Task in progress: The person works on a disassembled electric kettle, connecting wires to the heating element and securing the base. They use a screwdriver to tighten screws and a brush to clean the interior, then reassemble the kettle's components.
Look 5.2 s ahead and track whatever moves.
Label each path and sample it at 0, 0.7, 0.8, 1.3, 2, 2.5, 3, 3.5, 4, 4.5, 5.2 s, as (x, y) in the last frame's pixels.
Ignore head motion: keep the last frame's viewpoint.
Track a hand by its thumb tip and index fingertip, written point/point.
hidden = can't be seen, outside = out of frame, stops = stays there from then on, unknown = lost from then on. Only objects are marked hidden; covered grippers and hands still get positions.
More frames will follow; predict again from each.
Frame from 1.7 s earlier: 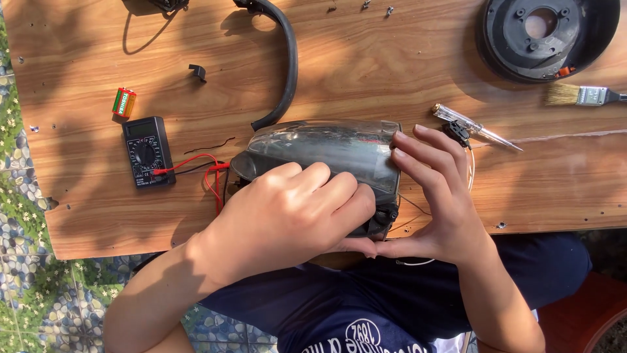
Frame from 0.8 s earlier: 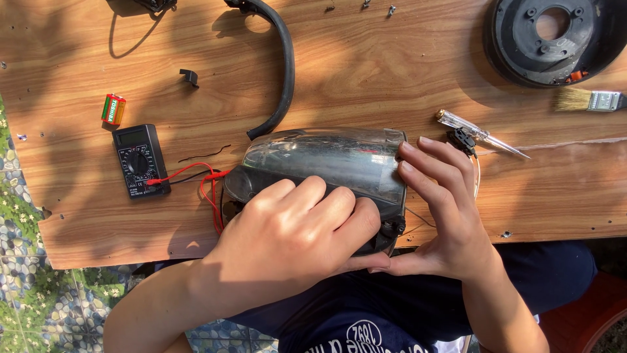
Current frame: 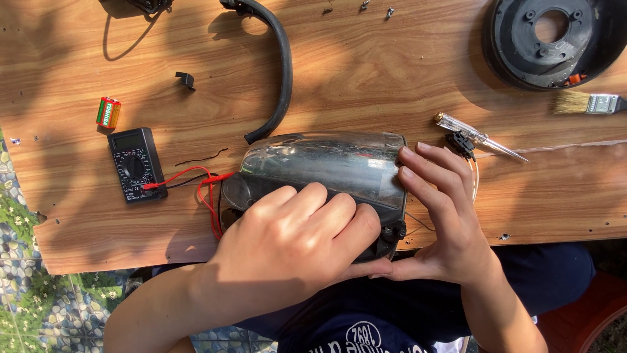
stainless steel kettle body: (321, 185) (323, 187) (321, 191) (316, 191) (313, 193) (318, 183) (317, 185) (315, 185) (317, 184) (317, 183) (344, 185)
small dark screw: (327, 11) (327, 11) (327, 11) (354, 41) (399, 92) (408, 224) hidden hidden hidden hidden hidden
left hand: (403, 268)/(341, 231) (397, 270)/(348, 234) (397, 271)/(344, 241) (395, 275)/(345, 241) (392, 271)/(343, 240) (391, 267)/(348, 229) (362, 211)/(350, 229) (357, 212)/(351, 228) (358, 211)/(353, 227) (358, 213)/(351, 229) (395, 245)/(349, 221)
right hand: (369, 278)/(402, 176) (481, 107)/(472, 70) (459, 33)/(452, 47) (336, 11)/(345, 14) (402, 75)/(410, 69) (426, 232)/(423, 224) (400, 228)/(398, 227) (396, 239)/(398, 233) (411, 246)/(397, 226) (420, 245)/(402, 234) (539, 147)/(534, 131)

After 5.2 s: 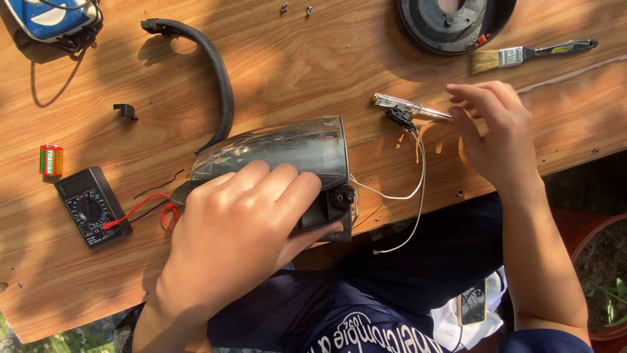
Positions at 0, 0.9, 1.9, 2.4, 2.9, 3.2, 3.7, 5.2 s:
stainless steel kettle body: (279, 175) (274, 187) (266, 193) (282, 187) (268, 196) (269, 200) (269, 203) (265, 208)
clear tester screwdriver with brass cap: (415, 109) (524, 71) (390, 195) (375, 222) (360, 250) (351, 268) (369, 240) (363, 255)
left hand: (340, 220)/(290, 206) (337, 224)/(288, 203) (338, 226)/(287, 201) (334, 231)/(281, 204) (328, 224)/(284, 214) (332, 226)/(285, 208) (334, 239)/(293, 206) (326, 222)/(296, 216)
right hand: (457, 105)/(449, 92) (536, 37)/(500, 65) (402, 197)/(408, 167) unknown

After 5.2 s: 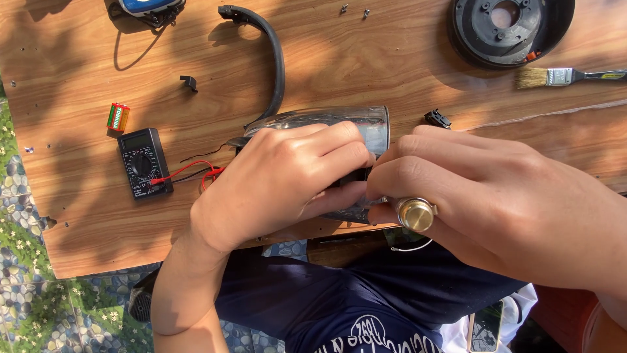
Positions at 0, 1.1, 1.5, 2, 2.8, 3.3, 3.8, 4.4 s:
clear tester screwdriver with brass cap: (407, 208) (416, 205) (418, 214) (422, 196) (419, 231) (426, 204) (410, 166) (394, 187)
left hand: (372, 182)/(345, 173) (380, 188)/(350, 167) (369, 183)/(355, 162) (380, 213)/(352, 169) (373, 198)/(347, 175) (373, 200)/(352, 171) (377, 176)/(355, 166) (372, 173)/(345, 172)
right hand: (387, 210)/(385, 199) (369, 209)/(390, 182) (419, 194)/(384, 211) (373, 207)/(394, 177) (379, 230)/(377, 208) (364, 217)/(401, 175) (444, 177)/(408, 135) (409, 185)/(377, 157)

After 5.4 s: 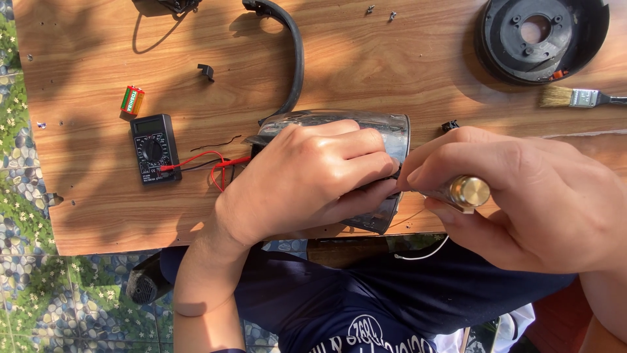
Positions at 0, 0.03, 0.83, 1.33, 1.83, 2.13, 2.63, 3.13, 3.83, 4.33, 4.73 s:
stainless steel kettle body: (331, 167) (332, 168) (316, 203) (333, 181) (342, 171) (343, 172) (344, 169) (342, 166) stops
clear tester screwdriver with brass cap: (446, 190) (443, 190) (459, 176) (469, 166) (451, 198) (424, 195) (430, 207) (423, 200) (450, 204) (446, 212) (420, 224)
left hand: (395, 175)/(367, 178) (394, 174)/(370, 176) (396, 203)/(391, 196) (419, 192)/(385, 170) (415, 187)/(376, 168) (408, 182)/(388, 171) (410, 178)/(379, 173) (407, 178)/(370, 173) (408, 186)/(368, 176) (403, 176)/(366, 181) (404, 187)/(375, 182)

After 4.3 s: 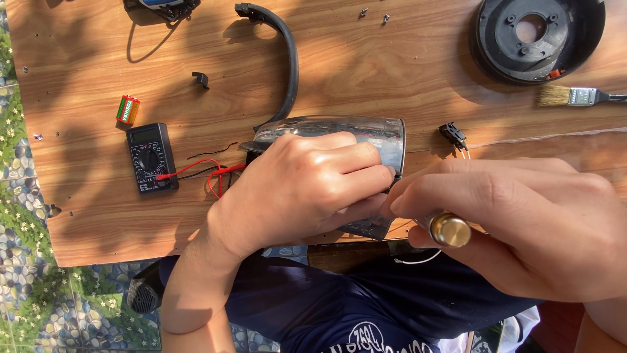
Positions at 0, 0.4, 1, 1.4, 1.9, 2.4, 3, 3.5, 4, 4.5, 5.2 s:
clear tester screwdriver with brass cap: (434, 223) (408, 236) (416, 222) (429, 211) (405, 243) (422, 225) (438, 232) (428, 227) (441, 215) (453, 206) (446, 210)
left hand: (392, 184)/(356, 189) (394, 195)/(364, 190) (394, 192)/(377, 183) (394, 184)/(373, 185) (394, 196)/(370, 186) (394, 187)/(377, 180) (387, 188)/(381, 183) (401, 201)/(377, 184) (399, 186)/(369, 188) (409, 222)/(386, 183) (408, 211)/(377, 192)
right hand: (425, 222)/(406, 200) (411, 231)/(387, 211) (408, 225)/(394, 200) (408, 223)/(404, 189) (421, 229)/(388, 212) (435, 211)/(376, 206) (428, 222)/(393, 211) (397, 239)/(414, 191) (435, 241)/(413, 206) (436, 218)/(406, 210) (419, 225)/(403, 219)

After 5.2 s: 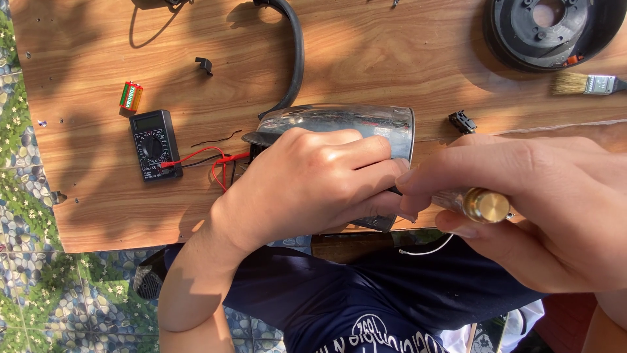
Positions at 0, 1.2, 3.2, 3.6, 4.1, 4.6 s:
stainless steel kettle body: (334, 162) (325, 187) (352, 164) (366, 173) (399, 191) (362, 184)
clear tester screwdriver with brass cap: (456, 199) (465, 153) (307, 126) (318, 133) (367, 144) (451, 150)
left hand: (415, 201)/(383, 180) (409, 210)/(389, 170) (340, 139)/(338, 128) (359, 148)/(358, 139) (429, 189)/(398, 182) (422, 186)/(391, 167)
right hand: (427, 215)/(409, 208) (425, 153)/(426, 157) (497, 344)/(514, 345) outside/(520, 350) (585, 324)/(611, 308) (448, 177)/(463, 164)

